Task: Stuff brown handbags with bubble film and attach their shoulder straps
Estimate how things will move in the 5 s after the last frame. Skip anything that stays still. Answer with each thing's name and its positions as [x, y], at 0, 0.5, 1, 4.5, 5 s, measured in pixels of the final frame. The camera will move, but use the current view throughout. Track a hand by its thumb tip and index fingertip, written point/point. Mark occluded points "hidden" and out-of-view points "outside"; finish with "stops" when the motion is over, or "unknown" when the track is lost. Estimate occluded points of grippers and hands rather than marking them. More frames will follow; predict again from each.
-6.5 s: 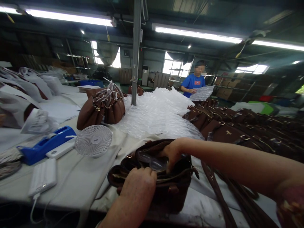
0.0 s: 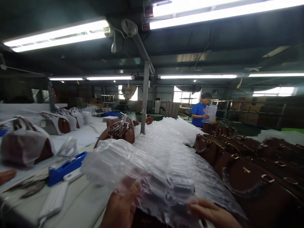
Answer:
brown handbag: [154, 222] [154, 222] hidden outside outside
clear bubble film sheet: [140, 176] [141, 174] [133, 180] [135, 190] hidden
left hand: [137, 180]/[145, 177] [163, 201]/[160, 191] [164, 205]/[161, 195] outside outside/[135, 227]

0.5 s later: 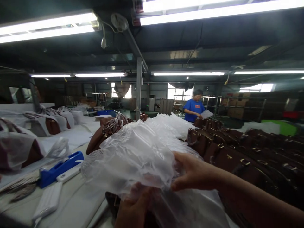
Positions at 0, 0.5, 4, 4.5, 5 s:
brown handbag: [150, 217] hidden [146, 214] [152, 222] [153, 225]
clear bubble film sheet: [135, 163] [128, 169] [131, 181] hidden hidden
left hand: [154, 184]/[153, 178] [155, 187]/[153, 181] [125, 225]/[123, 213] [131, 226]/[131, 211] [126, 218]/[127, 211]
right hand: [174, 189]/[164, 161] [158, 189]/[155, 186] [127, 202]/[130, 195] unknown

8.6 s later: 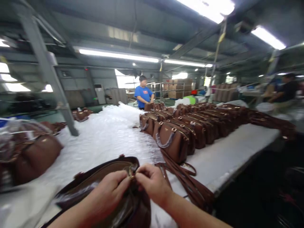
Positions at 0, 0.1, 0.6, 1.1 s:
brown handbag: [116, 203] [105, 221] outside outside
right hand: [133, 177]/[134, 179] [132, 176]/[135, 183] [137, 182]/[146, 195] [153, 185]/[163, 201]

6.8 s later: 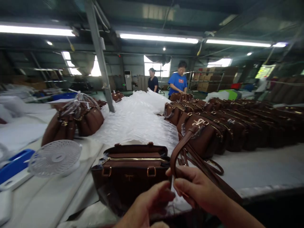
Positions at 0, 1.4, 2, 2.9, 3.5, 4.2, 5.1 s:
brown handbag: [131, 177] [131, 177] [131, 177] [133, 186] [131, 185] [136, 184] [141, 180]
brown shoulder strap: [177, 155] [94, 198] [93, 206] [119, 181] [131, 180] [116, 174] [162, 148]
left hand: outside/[173, 186] [83, 190]/[96, 193] [83, 188]/[96, 200] [90, 166]/[97, 164] [90, 167]/[96, 167] [93, 165]/[94, 168] [145, 157]/[155, 147]
right hand: [172, 181]/[165, 177] [90, 202]/[90, 199] [97, 195]/[95, 202] [89, 155]/[93, 158] [94, 159]/[100, 159] [98, 172]/[101, 159] [165, 144]/[152, 134]

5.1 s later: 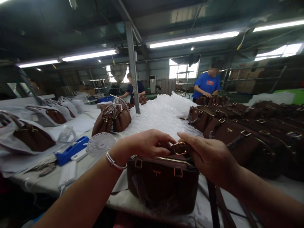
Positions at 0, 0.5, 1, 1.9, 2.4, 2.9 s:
brown shoulder strap: [186, 150] [168, 128] [183, 144] [203, 161] [252, 200] [260, 216]
left hand: [169, 156]/[179, 149] [118, 111]/[117, 117] [116, 154]/[113, 150] [156, 138]/[152, 137] [203, 156]/[204, 149] [206, 160]/[203, 163]
right hand: [189, 147]/[177, 136] [210, 152]/[207, 147] [203, 143]/[200, 140] [221, 160]/[216, 165] [218, 164]/[210, 164] [213, 157]/[211, 168]

